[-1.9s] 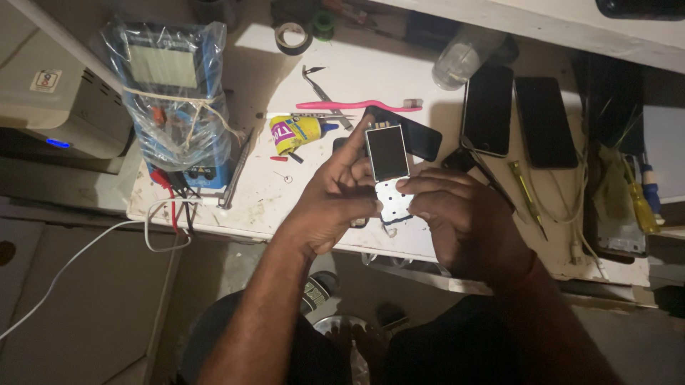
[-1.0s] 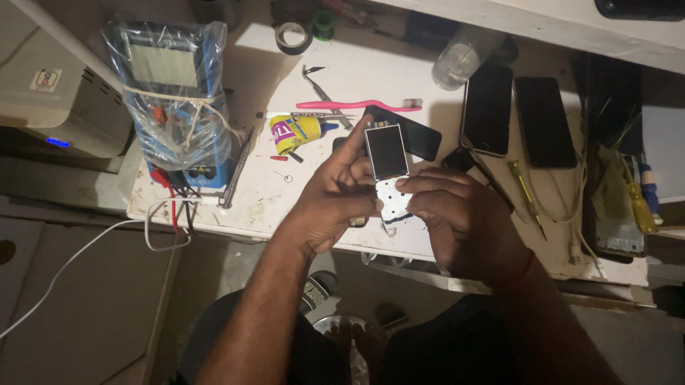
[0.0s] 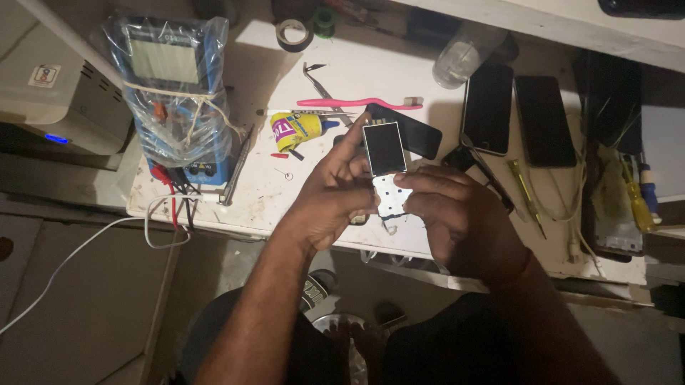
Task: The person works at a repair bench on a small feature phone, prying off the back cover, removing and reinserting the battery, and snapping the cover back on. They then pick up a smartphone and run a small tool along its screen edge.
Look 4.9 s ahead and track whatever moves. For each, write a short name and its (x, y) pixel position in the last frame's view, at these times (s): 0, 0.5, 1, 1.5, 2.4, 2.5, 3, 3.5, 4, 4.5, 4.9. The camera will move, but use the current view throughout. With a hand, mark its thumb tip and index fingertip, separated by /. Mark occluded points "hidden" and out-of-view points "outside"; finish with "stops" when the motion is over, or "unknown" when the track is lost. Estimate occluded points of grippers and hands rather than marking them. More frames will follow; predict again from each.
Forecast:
feature phone circuit board with screen and white keypad sheet: (386, 169) (386, 158) (377, 166) (369, 165) (361, 143) (368, 155) (372, 158) (369, 155) (371, 158) (366, 155) (364, 155)
left hand: (376, 201)/(368, 114) (376, 192)/(366, 104) (362, 196)/(354, 113) (353, 196)/(343, 112) (337, 188)/(326, 88) (350, 192)/(347, 97) (372, 203)/(382, 158) (369, 194)/(379, 150) (374, 192)/(383, 153) (370, 191)/(376, 151) (365, 190)/(374, 149)
right hand: (411, 205)/(412, 202) (411, 197)/(410, 191) (408, 209)/(401, 203) (400, 214)/(397, 199) (396, 198)/(392, 192) (389, 196)/(381, 190) (393, 198)/(389, 189) (388, 216)/(392, 200) (392, 214)/(392, 204) (388, 204)/(393, 196) (393, 207)/(391, 194)

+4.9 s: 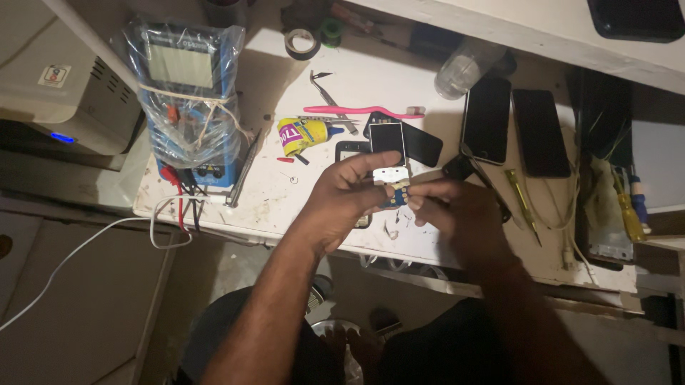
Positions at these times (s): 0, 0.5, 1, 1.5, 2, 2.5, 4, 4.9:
left hand: (394, 192)/(399, 158) (388, 195)/(393, 161) (388, 199)/(394, 163) (389, 204)/(396, 167) (390, 203)/(397, 166) (391, 205)/(395, 164) (388, 207)/(393, 160) (372, 203)/(393, 160)
right hand: (415, 207)/(412, 196) (418, 209)/(414, 200) (416, 205)/(412, 203) (414, 211)/(411, 210) (414, 209)/(411, 209) (410, 209)/(411, 208) (412, 207)/(405, 201) (405, 215)/(403, 221)

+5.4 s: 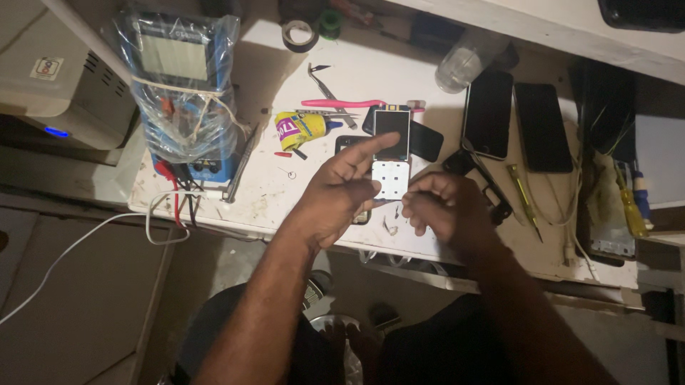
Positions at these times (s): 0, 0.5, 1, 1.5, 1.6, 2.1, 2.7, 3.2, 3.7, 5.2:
feature phone circuit board with screen and white keypad sheet: (391, 156) (392, 167) (390, 169) (410, 150) (415, 143) (424, 133) (411, 120) (414, 117) stops
left hand: (376, 193)/(394, 141) (371, 204)/(372, 118) (374, 196)/(382, 138) (404, 162)/(405, 122) (411, 155)/(413, 118) (417, 150)/(415, 122) (402, 153)/(405, 136) (397, 161)/(406, 127) (402, 163)/(414, 132) (400, 163)/(406, 129)
right hand: (408, 204)/(410, 208) (395, 188)/(400, 205) (405, 187)/(400, 202) (413, 167)/(412, 171) (421, 159)/(418, 163) (438, 150)/(426, 151) (421, 160)/(410, 153) (432, 160)/(413, 152) (424, 162)/(414, 153) (424, 163)/(414, 156)

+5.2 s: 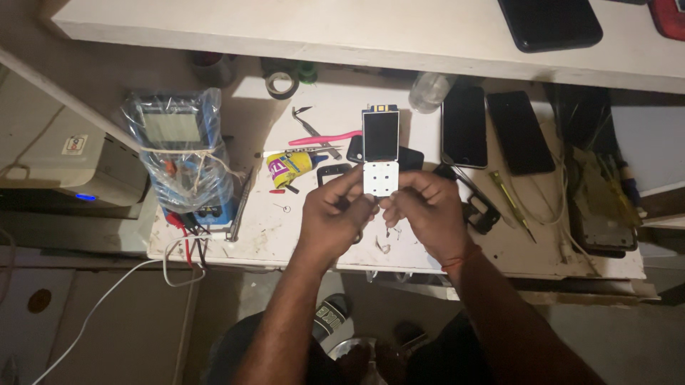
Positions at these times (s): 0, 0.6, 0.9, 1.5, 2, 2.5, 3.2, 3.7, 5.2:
feature phone circuit board with screen and white keypad sheet: (381, 154) (380, 155) (379, 157) (380, 160) (381, 161) (379, 164) (382, 167) (385, 168) (388, 180)
left hand: (369, 199)/(371, 163) (369, 199)/(373, 168) (368, 198)/(371, 174) (371, 198)/(374, 178) (371, 198)/(375, 180) (371, 199)/(375, 183) (373, 197)/(377, 183) (373, 198)/(377, 184) (376, 206)/(380, 206)
right hand: (395, 194)/(384, 189) (396, 196)/(384, 190) (388, 202)/(382, 195) (388, 197)/(383, 195) (389, 196)/(385, 196) (388, 197)/(383, 198) (386, 196)/(386, 205) stops

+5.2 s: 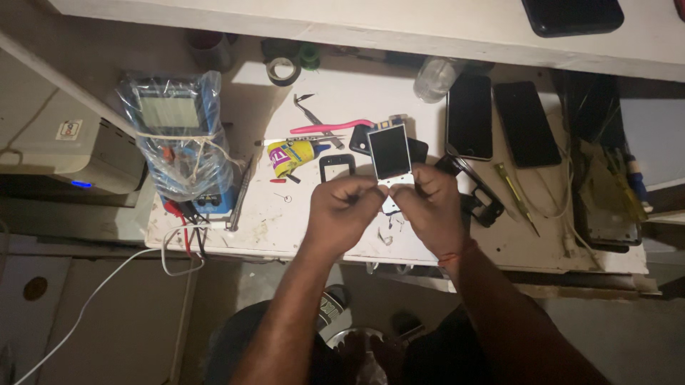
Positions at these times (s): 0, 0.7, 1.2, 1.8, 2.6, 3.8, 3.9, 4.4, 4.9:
feature phone circuit board with screen and white keypad sheet: (393, 167) (391, 166) (382, 154) (393, 154) (392, 158) (393, 156) (390, 158) (356, 184) (345, 189)
black phone front housing with keypad: (340, 194) (340, 194) (340, 194) (340, 194) (346, 195) (343, 180) (343, 181) (340, 192) (336, 195)
left hand: (381, 192)/(385, 193) (386, 191)/(385, 196) (365, 172)/(371, 181) (305, 154)/(311, 153) (334, 190)/(325, 185) (349, 189)/(333, 147) (346, 189)/(334, 142) (300, 155)/(341, 139) (298, 156)/(339, 148)
right hand: (395, 187)/(391, 194) (402, 178)/(391, 186) (396, 173)/(383, 185) (424, 151)/(397, 168) (379, 180)/(387, 167) (398, 179)/(405, 177) (395, 178)/(403, 176) (360, 209)/(376, 185) (353, 224)/(367, 188)

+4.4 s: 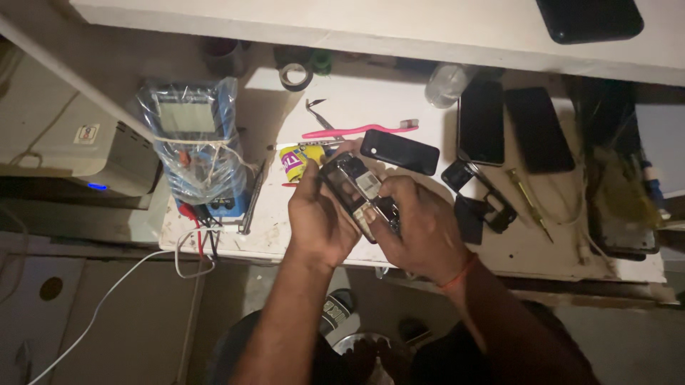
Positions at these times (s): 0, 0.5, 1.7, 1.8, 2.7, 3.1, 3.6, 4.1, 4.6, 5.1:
feature phone circuit board with screen and white keypad sheet: (367, 189) (356, 195) (344, 192) (343, 192) (355, 185) (364, 171) (373, 171) (370, 182) (367, 193) (366, 169)
black phone front housing with keypad: (351, 197) (348, 200) (342, 195) (341, 194) (354, 188) (364, 173) (372, 173) (369, 184) (367, 195) (367, 171)
left hand: (311, 160)/(353, 145) (309, 161)/(350, 153) (301, 157)/(345, 157) (308, 159)/(343, 155) (332, 159)/(346, 140) (372, 185)/(363, 184) (379, 186)/(370, 180) (336, 165)/(343, 158) (358, 174)/(354, 170) (360, 180)/(357, 164)
right hand: (371, 214)/(387, 190) (364, 229)/(378, 194) (359, 236)/(361, 197) (356, 238)/(358, 197) (392, 204)/(386, 199) (403, 202)/(398, 188) (396, 203)/(399, 195) (405, 189)/(398, 196) (400, 194)/(394, 196) (401, 188)/(399, 185)

